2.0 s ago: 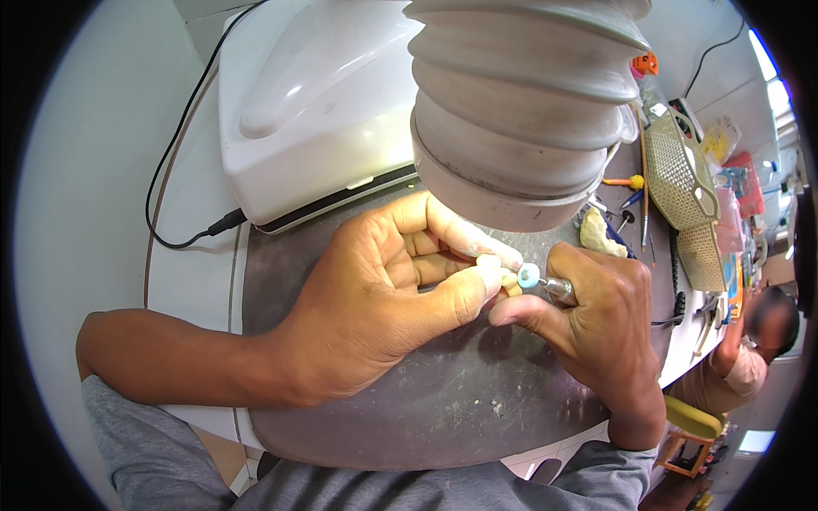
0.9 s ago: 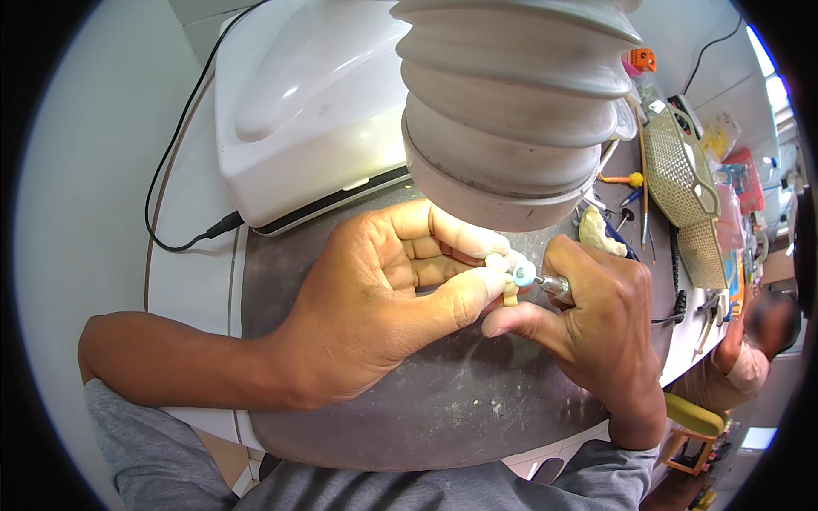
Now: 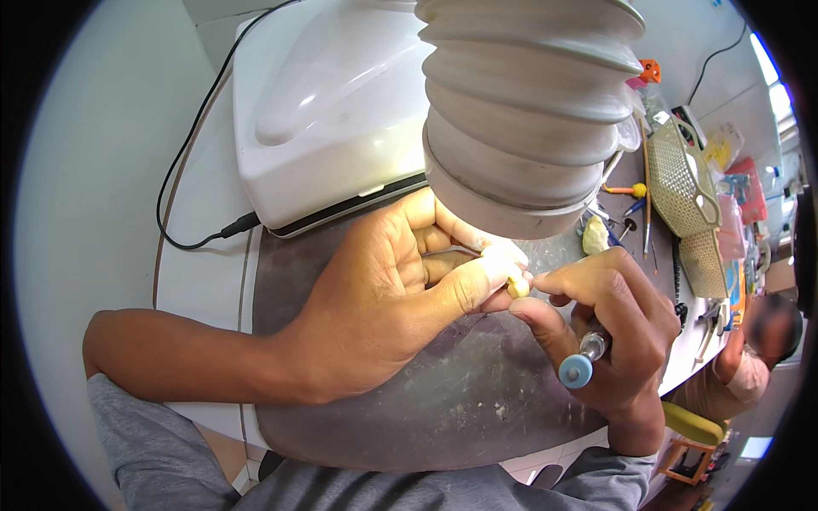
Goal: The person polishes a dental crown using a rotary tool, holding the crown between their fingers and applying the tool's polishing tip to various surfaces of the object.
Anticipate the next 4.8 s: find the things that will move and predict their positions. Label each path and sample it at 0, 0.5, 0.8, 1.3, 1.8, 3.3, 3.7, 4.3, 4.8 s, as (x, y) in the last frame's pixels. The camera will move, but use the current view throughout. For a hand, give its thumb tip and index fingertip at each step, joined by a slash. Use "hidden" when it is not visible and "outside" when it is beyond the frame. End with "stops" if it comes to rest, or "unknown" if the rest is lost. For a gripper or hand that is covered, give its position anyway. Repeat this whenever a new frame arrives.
ivory dental crown bridge: (513, 275) (513, 270) (513, 271) (512, 269) (530, 299) (527, 302) stops
rotary handpiece with blue polishing wheel: (594, 344) (590, 358) (596, 361) (591, 364) (583, 303) (573, 302) (573, 301) (571, 300) (566, 316)
left hand: (489, 268)/(494, 234) (497, 277)/(499, 221) (501, 279)/(504, 224) (505, 272)/(507, 223) (518, 297)/(537, 251) (521, 306)/(535, 260) stops
right hand: (515, 314)/(563, 284) (523, 308)/(548, 276) (520, 304)/(546, 280) (506, 325)/(548, 301) (497, 365)/(584, 310) (495, 360)/(577, 305) (494, 356)/(579, 304) (495, 358)/(580, 304) (489, 375)/(577, 307)

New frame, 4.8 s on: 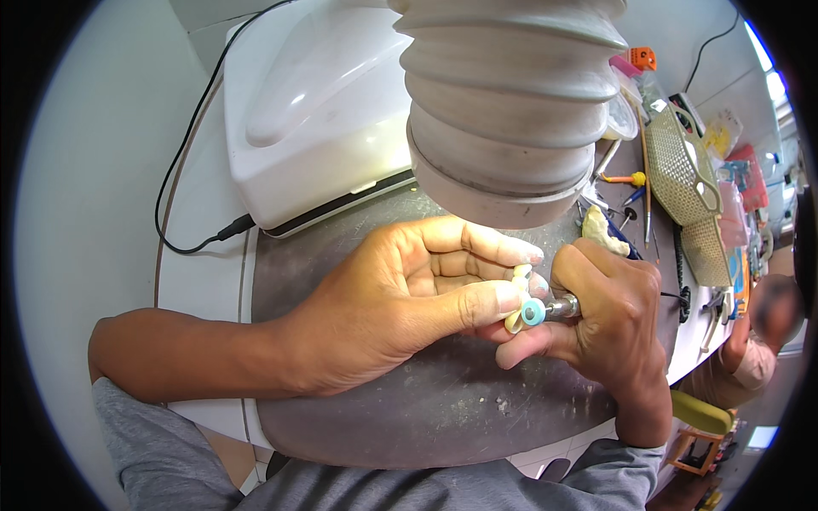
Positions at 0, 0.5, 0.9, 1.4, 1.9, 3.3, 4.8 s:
ivory dental crown bridge: (519, 296) (521, 295) (520, 281) (518, 287) (523, 289) (521, 289) (514, 269)
rotary handpiece with blue polishing wheel: (566, 308) (567, 300) (573, 290) (570, 293) (570, 294) (572, 296) (588, 391)
left hand: (514, 296)/(527, 253) (515, 296)/(528, 253) (511, 287)/(520, 239) (510, 299)/(524, 247) (514, 306)/(528, 250) (514, 293)/(523, 250) (503, 273)/(502, 220)
right hand: (490, 370)/(578, 299) (489, 368)/(582, 296) (498, 344)/(582, 294) (493, 354)/(578, 295) (494, 355)/(578, 297) (495, 354)/(581, 296) (511, 347)/(533, 295)

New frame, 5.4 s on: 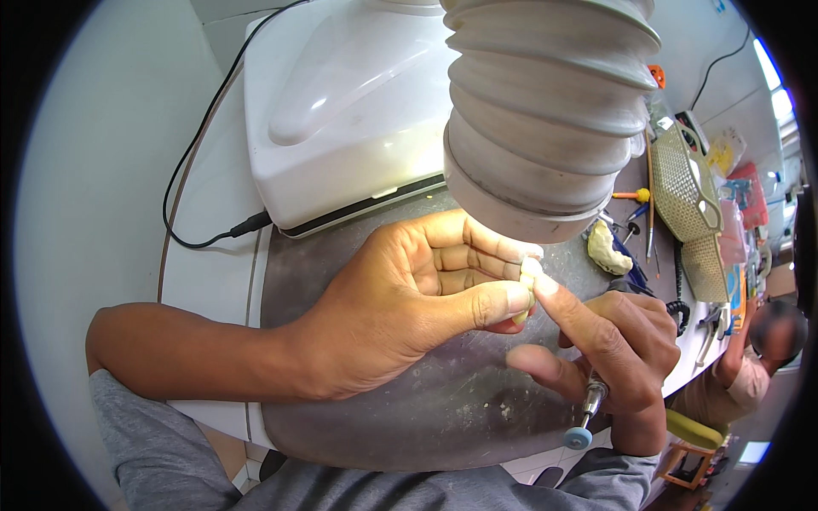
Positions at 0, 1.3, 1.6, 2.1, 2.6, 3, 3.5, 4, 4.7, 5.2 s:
rotary handpiece with blue polishing wheel: (596, 392) (575, 309) (573, 309) (573, 305) (584, 304) (577, 305) (614, 283) (579, 293) (573, 296) (569, 297)
left hand: (516, 298)/(522, 249) (513, 323)/(514, 283) (516, 327)/(519, 287) (518, 324)/(517, 292) (516, 323)/(517, 285) (515, 331)/(518, 293) (511, 298)/(512, 243) (516, 312)/(510, 255) (519, 317)/(511, 262) (515, 315)/(509, 264)
right hand: (509, 363)/(545, 284) (497, 348)/(581, 314) (497, 350)/(578, 314) (498, 350)/(582, 309) (505, 350)/(590, 305) (504, 349)/(585, 306) (575, 300)/(600, 281) (511, 339)/(580, 304) (513, 332)/(576, 310) (512, 328)/(576, 308)

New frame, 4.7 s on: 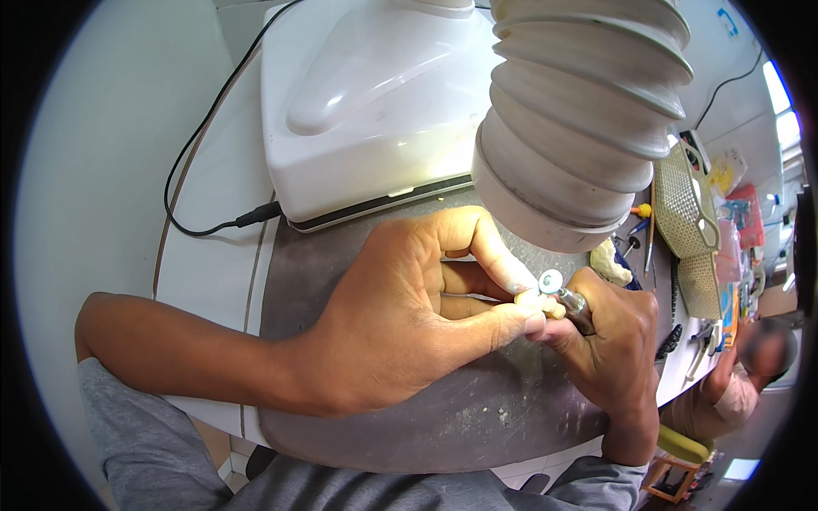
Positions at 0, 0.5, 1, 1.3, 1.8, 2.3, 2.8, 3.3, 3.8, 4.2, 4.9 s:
ivory dental crown bridge: (539, 303) (537, 303) (535, 303) (536, 302) (536, 300) (535, 299) (542, 299) (546, 301) (559, 301) stops
rotary handpiece with blue polishing wheel: (575, 305) (572, 306) (572, 306) (572, 306) (574, 305) (575, 303) (612, 345) (621, 344) (633, 343) (625, 352) (619, 343)
left hand: (526, 324)/(520, 269) (522, 322)/(518, 271) (522, 320)/(517, 272) (519, 320)/(519, 276) (521, 318)/(518, 276) (516, 315)/(521, 258) (524, 320)/(532, 291) (524, 319)/(526, 288) (519, 314)/(522, 291) (520, 316)/(524, 286) (521, 315)/(519, 249)

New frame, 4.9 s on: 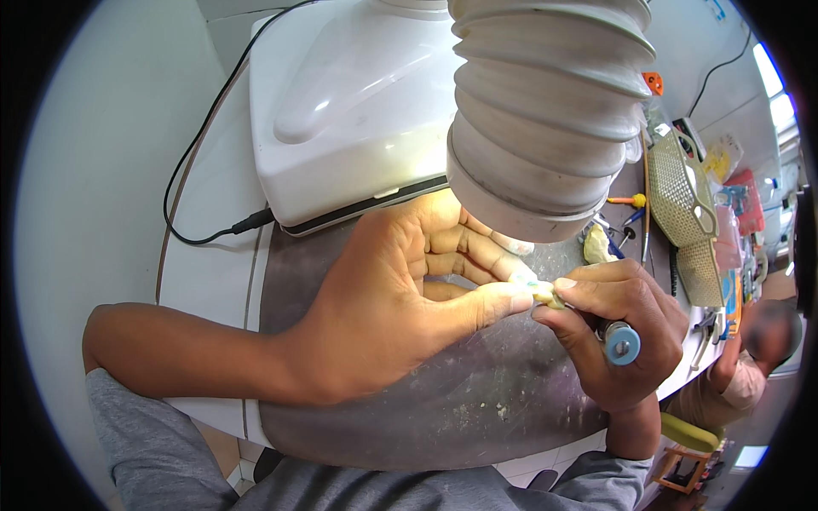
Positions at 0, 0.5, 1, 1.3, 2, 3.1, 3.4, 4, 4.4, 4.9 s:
ivory dental crown bridge: (544, 294) (533, 294) (533, 287) (531, 286) (527, 282) (523, 282) (524, 286) (522, 283) (514, 270) (515, 272)
rotary handpiece with blue polishing wheel: (613, 333) (593, 366) (595, 362) (587, 381) (580, 293) (573, 295) (566, 305) (571, 292) stops
left hand: (512, 308)/(508, 243) (523, 299)/(526, 262) (527, 294)/(530, 251) (526, 291)/(530, 252) (521, 289)/(531, 249) (515, 307)/(527, 250) (512, 310)/(522, 255) (509, 287)/(520, 248) (510, 272)/(513, 240) (510, 278)/(511, 237)
right hand: (538, 310)/(563, 283) (522, 331)/(551, 302) (528, 327)/(548, 289) (528, 333)/(542, 302) (509, 346)/(593, 307) (509, 338)/(588, 306) (507, 345)/(583, 310) (509, 329)/(582, 300) (512, 323)/(588, 304) (509, 323)/(587, 306)

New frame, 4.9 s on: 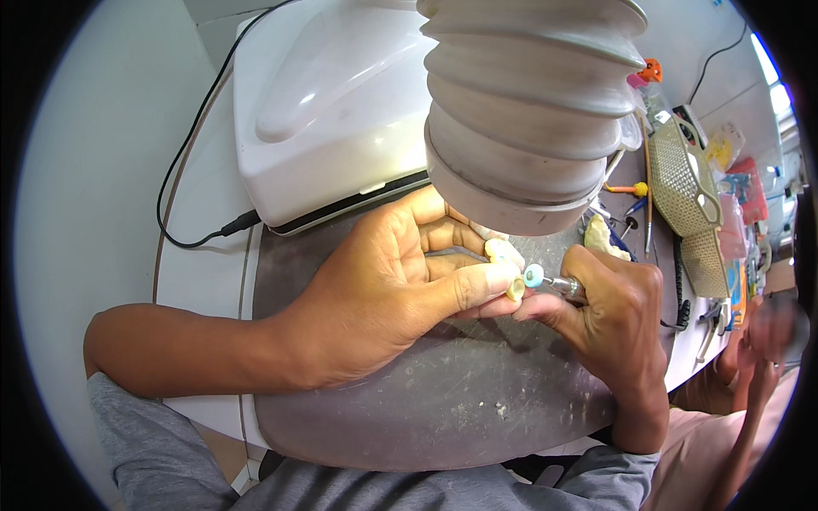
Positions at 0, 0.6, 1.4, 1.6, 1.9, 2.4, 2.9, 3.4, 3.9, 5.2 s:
left hand: (504, 274)/(505, 231) (500, 277)/(502, 225) (502, 279)/(504, 249) (501, 282)/(504, 247) (500, 288)/(492, 222) (506, 299)/(498, 229) (498, 283)/(495, 220) (499, 278)/(507, 237) (504, 286)/(513, 237) (506, 286)/(515, 237)

